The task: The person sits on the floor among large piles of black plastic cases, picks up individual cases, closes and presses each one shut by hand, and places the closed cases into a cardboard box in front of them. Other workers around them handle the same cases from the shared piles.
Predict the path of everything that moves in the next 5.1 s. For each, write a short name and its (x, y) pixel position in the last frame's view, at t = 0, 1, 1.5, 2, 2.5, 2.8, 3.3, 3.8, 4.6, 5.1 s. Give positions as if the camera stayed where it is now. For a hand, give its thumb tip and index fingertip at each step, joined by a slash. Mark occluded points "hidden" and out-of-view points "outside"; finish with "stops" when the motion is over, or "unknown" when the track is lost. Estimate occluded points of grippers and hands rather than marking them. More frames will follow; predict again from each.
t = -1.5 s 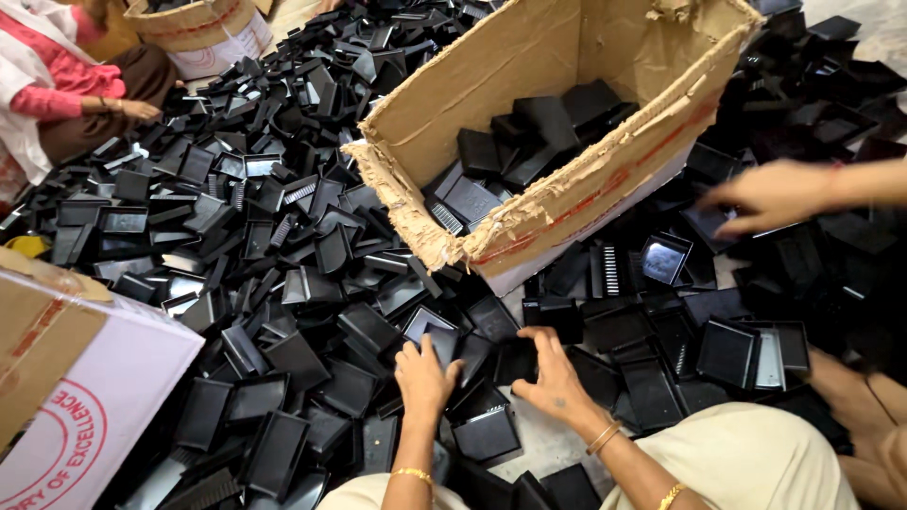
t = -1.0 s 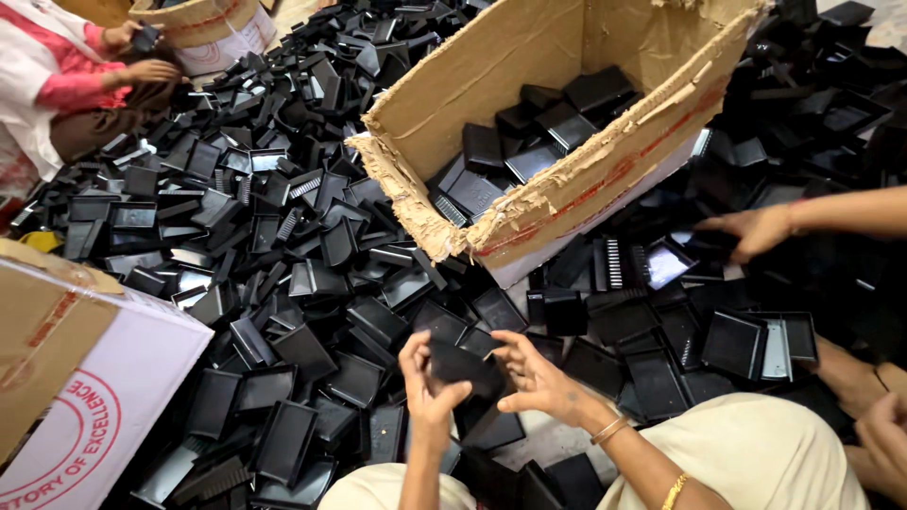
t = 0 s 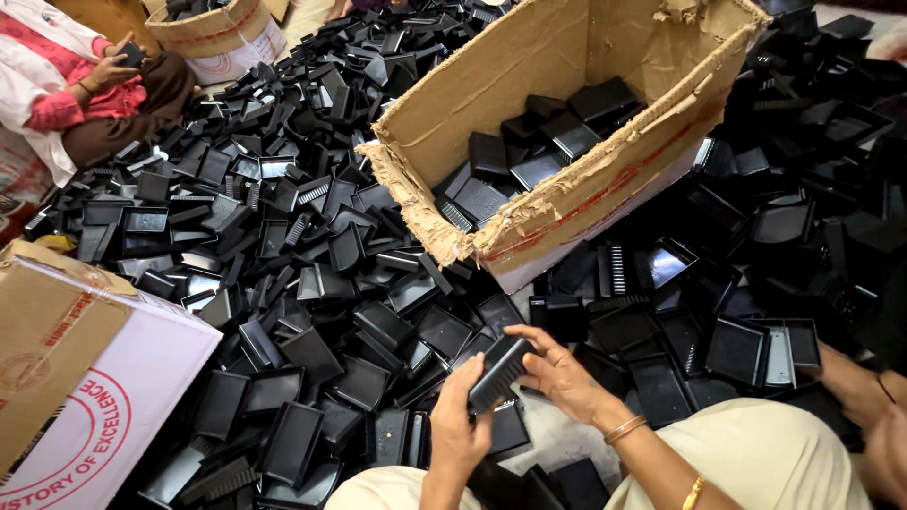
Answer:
black plastic case half: hidden hidden hidden (509, 426) (498, 430) (507, 446) (492, 479) (533, 454) (571, 447) (507, 375)
black plastic case lid: hidden hidden (595, 382) (531, 434) (593, 450) (586, 433) (582, 431) (559, 427) (582, 441) (513, 379)
left hand: (497, 402)/(474, 363) (500, 460)/(487, 405) (443, 412)/(416, 382) (554, 462)/(552, 461) (469, 370)/(443, 377) (531, 414)/(493, 408) (476, 459)/(457, 409) (570, 473)/(522, 434) outside/(560, 449) (501, 459)/(480, 414)
right hand: (519, 364)/(507, 329) (555, 389)/(551, 385) (580, 420)/(560, 393) (557, 438)/(498, 410) (607, 453)/(663, 399) (593, 446)/(671, 346) (582, 465)/(597, 357) (588, 425)/(558, 384) (629, 415)/(594, 391) (558, 380)/(549, 347)

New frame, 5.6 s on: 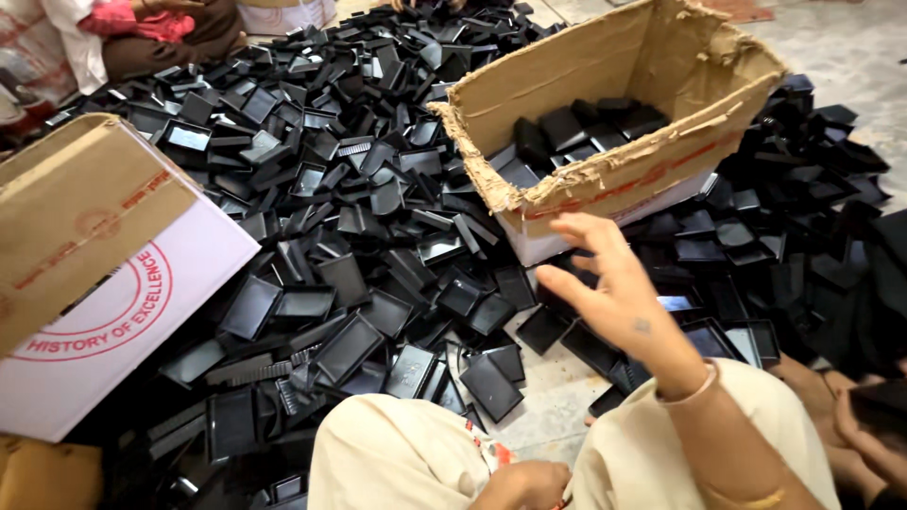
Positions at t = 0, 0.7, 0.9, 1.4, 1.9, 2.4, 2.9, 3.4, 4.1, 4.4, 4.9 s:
black plastic case half: hidden hidden (506, 368) (458, 304) (369, 319) (367, 316) (386, 306) (464, 322) (517, 347) (515, 345) (605, 87)
black plastic case lid: hidden hidden hidden hidden hidden hidden (515, 327) (524, 347) (526, 345) (519, 348) (605, 87)
left hand: (555, 496)/(546, 483) (470, 376)/(470, 366) (502, 380)/(514, 350) (467, 329)/(437, 301) (380, 332)/(343, 318) (382, 331)/(345, 315) (405, 324)/(366, 308) (475, 350)/(455, 307) (520, 393)/(517, 333) (514, 369)/(506, 335) (495, 344)/(493, 327)
right hand: (536, 277)/(547, 221) (495, 410)/(472, 351) (554, 358)/(557, 304) (609, 229)/(676, 178) (445, 346)/(433, 292) (539, 326)/(547, 293) (520, 357)/(516, 340) (533, 385)/(524, 323) (537, 356)/(548, 299) (534, 353)/(531, 329) (554, 265)/(565, 255)

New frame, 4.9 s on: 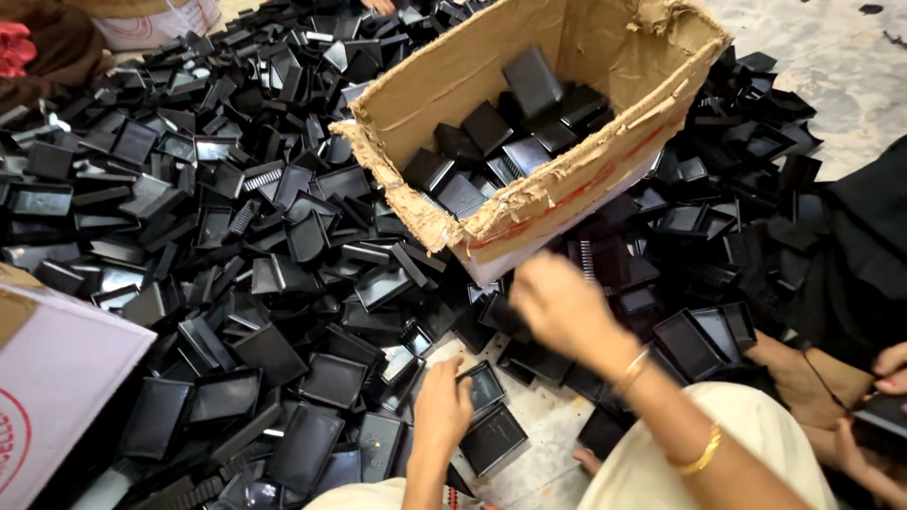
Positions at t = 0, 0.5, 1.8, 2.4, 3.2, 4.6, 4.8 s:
black plastic case: hidden hidden (503, 404) (519, 368) (540, 374) (508, 165) (508, 165)
black plastic case half: hidden hidden (413, 383) (413, 383) (413, 383) (403, 390) (391, 379)
left hand: (465, 378)/(459, 359) (426, 370)/(397, 337) (474, 357)/(480, 346) (538, 391)/(507, 348) (543, 420)/(530, 353) (403, 357)/(394, 360) (422, 392)/(396, 372)
right hand: (513, 294)/(522, 280) (533, 378)/(532, 309) (521, 384)/(497, 350) (554, 334)/(523, 322) (572, 376)/(540, 332) (574, 350)/(547, 294) (583, 349)/(558, 305)

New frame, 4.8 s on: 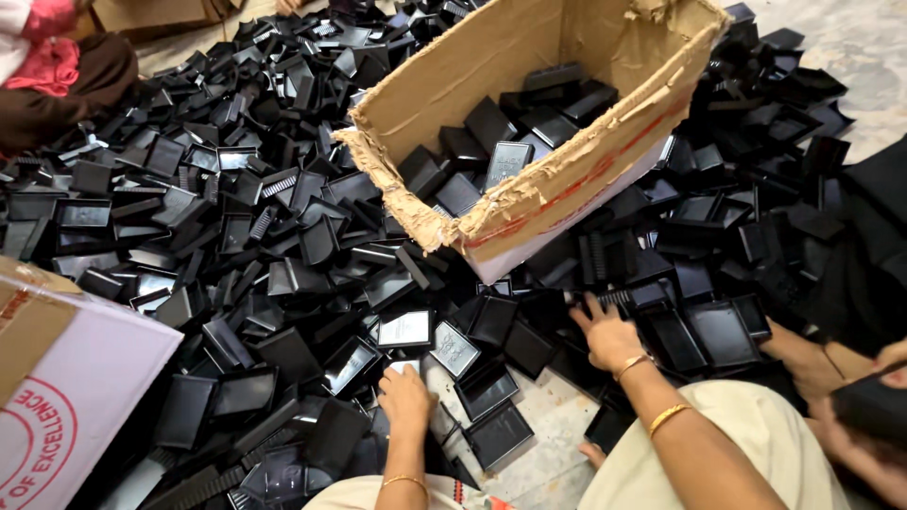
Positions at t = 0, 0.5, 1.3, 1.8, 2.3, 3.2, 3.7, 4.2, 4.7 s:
black plastic case half: (405, 377) (447, 373) (487, 367) (511, 369) (517, 368) hidden hidden hidden hidden
black plastic case lid: hidden (563, 364) (528, 348) (521, 365) (518, 368) hidden hidden hidden hidden
black plastic case: (404, 329) (404, 329) (404, 329) (404, 329) (404, 329) (400, 336) (466, 352) (494, 378) (499, 359)
left hand: (433, 390)/(408, 370) (455, 382)/(419, 344) (493, 396)/(460, 379) (517, 406)/(500, 362) (509, 390)/(491, 369) (406, 349)/(414, 301) (470, 384)/(462, 330) (497, 421)/(493, 367) (478, 392)/(466, 359)
right hand: (593, 347)/(567, 302) (575, 328)/(582, 302) (522, 396)/(526, 331) (518, 417)/(531, 318) (538, 364)/(532, 336) (502, 335)/(494, 324) (514, 394)/(503, 317) (513, 420)/(509, 318) (522, 369)/(516, 319)

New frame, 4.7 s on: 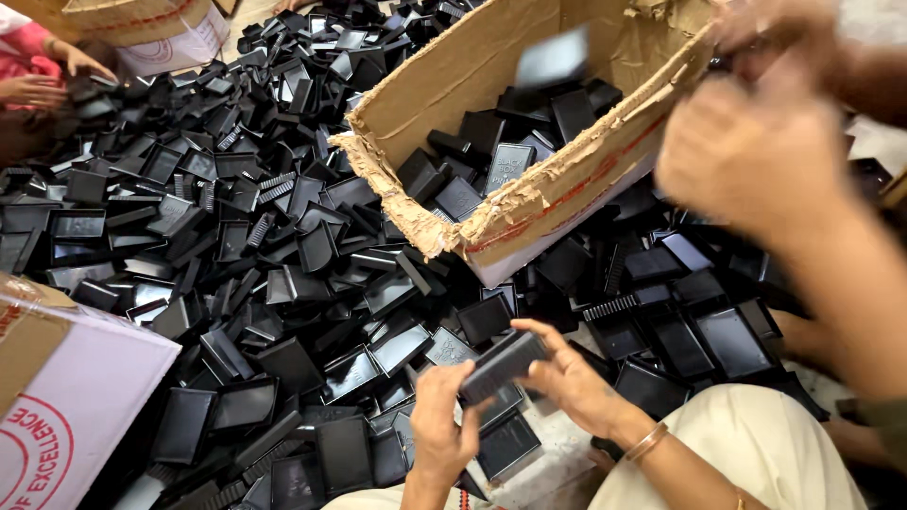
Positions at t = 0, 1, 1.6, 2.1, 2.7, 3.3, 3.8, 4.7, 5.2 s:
black plastic case: hidden (446, 393) (481, 364) (494, 376) (488, 370) (494, 351) (500, 354) (505, 364) (495, 362)
left hand: (482, 401)/(470, 368) (429, 358)/(432, 353) (488, 391)/(473, 376) (493, 406)/(484, 345) (505, 389)/(469, 345) (483, 374)/(462, 340) (503, 401)/(480, 351) (507, 413)/(491, 352) (492, 413)/(481, 353)
right hand: (527, 376)/(519, 325) (524, 413)/(510, 393) (532, 403)/(533, 384) (506, 405)/(492, 335) (501, 398)/(487, 334) (515, 354)/(505, 312) (507, 383)/(507, 314) (520, 408)/(506, 322) (515, 410)/(496, 320)

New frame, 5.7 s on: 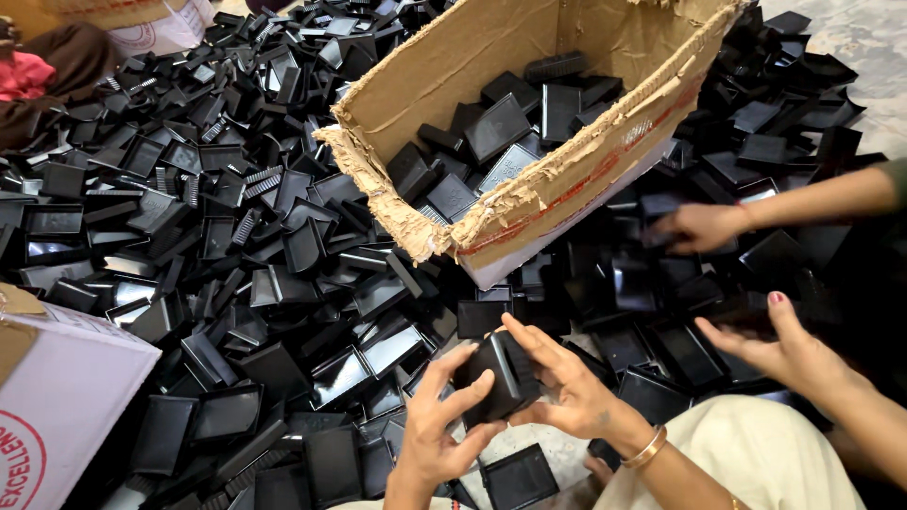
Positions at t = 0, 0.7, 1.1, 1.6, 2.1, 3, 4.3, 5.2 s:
black plastic case: (496, 380) (501, 357) hidden hidden hidden hidden hidden hidden
black plastic case: hidden hidden (394, 350) (412, 358) (488, 393) (484, 369) hidden hidden
black plastic case half: hidden hidden hidden hidden hidden hidden (347, 374) (498, 401)
black plastic case lid: (519, 477) (519, 477) (519, 477) (519, 477) (519, 477) (519, 477) (524, 472) (508, 418)
left hand: (500, 430)/(490, 379) (479, 392)/(464, 362) (396, 354)/(399, 348) (392, 371)/(390, 349) (467, 419)/(481, 398) (499, 412)/(481, 367) (332, 377)/(316, 370) (495, 395)/(483, 368)
right hand: (517, 420)/(504, 318) (526, 358)/(521, 337) (522, 399)/(509, 368) (541, 385)/(516, 358) (495, 421)/(473, 349) (494, 405)/(486, 325) outside/(511, 502) (500, 425)/(489, 385)

